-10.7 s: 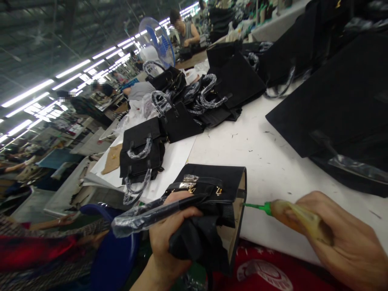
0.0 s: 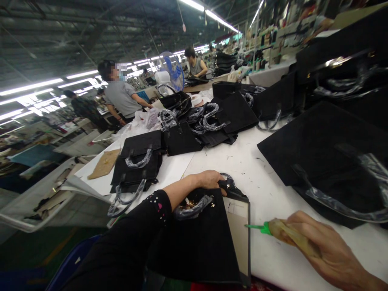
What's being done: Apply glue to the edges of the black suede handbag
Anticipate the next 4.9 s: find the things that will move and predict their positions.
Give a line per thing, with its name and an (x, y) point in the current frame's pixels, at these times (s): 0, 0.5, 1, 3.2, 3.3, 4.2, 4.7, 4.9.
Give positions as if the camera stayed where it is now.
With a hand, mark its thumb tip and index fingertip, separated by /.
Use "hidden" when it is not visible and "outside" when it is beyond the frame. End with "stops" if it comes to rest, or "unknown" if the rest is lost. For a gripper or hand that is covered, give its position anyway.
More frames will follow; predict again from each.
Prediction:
black suede handbag: (203, 236) (202, 237) (202, 235) (201, 234) (202, 234) (219, 206) stops
glue bottle with green nozzle: (286, 234) (288, 240) (290, 247) hidden (298, 268) (287, 224) (289, 217) (289, 219)
left hand: (227, 197)/(224, 191) (227, 197)/(223, 191) (227, 196)/(223, 190) (225, 195)/(223, 189) (225, 194)/(223, 190) (213, 177)/(217, 175) (215, 181)/(217, 179) (216, 180)/(218, 180)

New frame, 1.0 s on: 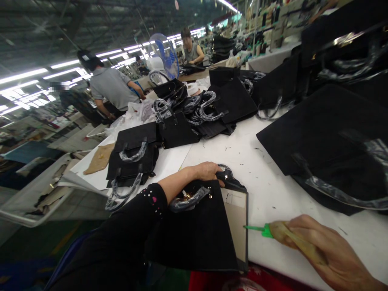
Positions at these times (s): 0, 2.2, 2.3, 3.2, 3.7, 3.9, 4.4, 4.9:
black suede handbag: (200, 226) (200, 225) (200, 226) (216, 199) (216, 200) stops
glue bottle with green nozzle: (289, 237) hidden (296, 257) (286, 214) (288, 208) (288, 210) (288, 216) (288, 215)
left hand: (225, 188)/(221, 182) (224, 187)/(221, 182) (223, 187)/(221, 182) (210, 169)/(215, 167) (213, 173)/(214, 172) (213, 173)/(216, 173) (212, 176)/(218, 173) (212, 177)/(221, 173)

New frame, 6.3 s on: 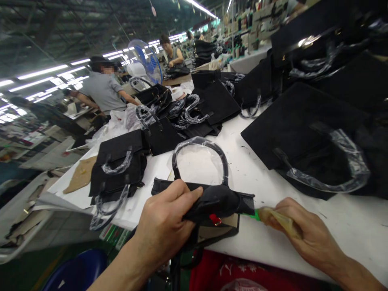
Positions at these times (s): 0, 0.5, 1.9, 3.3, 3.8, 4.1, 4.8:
black suede handbag: (205, 213) (205, 223) (206, 230) (209, 221) (210, 219) (207, 218) (211, 217)
glue bottle with green nozzle: (276, 220) (277, 229) (280, 238) (281, 230) (278, 223) (277, 219) (285, 211)
left hand: (193, 202)/(205, 191) (187, 212)/(204, 199) (189, 234)/(201, 228) (203, 239)/(210, 235) (203, 229)/(206, 229) (199, 227)/(202, 229) (201, 220)/(201, 223)
right hand: (278, 221)/(278, 227) (280, 228)/(276, 231) (281, 231)/(287, 244) (281, 225)/(287, 239) (276, 215)/(285, 228) (276, 212)/(287, 224) (280, 205)/(287, 213)

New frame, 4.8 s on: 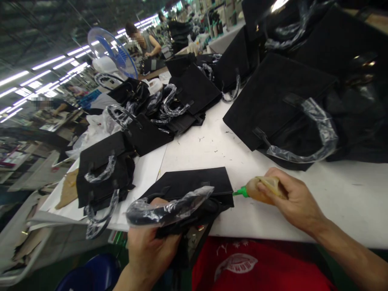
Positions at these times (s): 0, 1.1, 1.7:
glue bottle with green nozzle: (264, 189) (260, 208) (267, 227)
left hand: (180, 214)/(179, 217) (182, 216)/(185, 215) (185, 221)/(191, 218)
right hand: (258, 184)/(266, 191) (258, 205)/(257, 206) (266, 222)/(263, 223)

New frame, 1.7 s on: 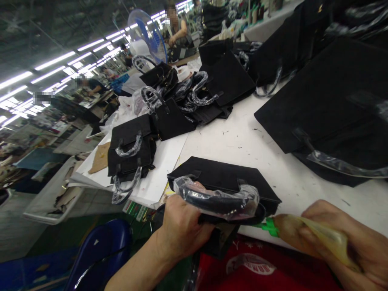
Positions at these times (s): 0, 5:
black suede handbag: (218, 198) (226, 192)
left hand: (211, 207)/(218, 206) (217, 202)/(225, 200)

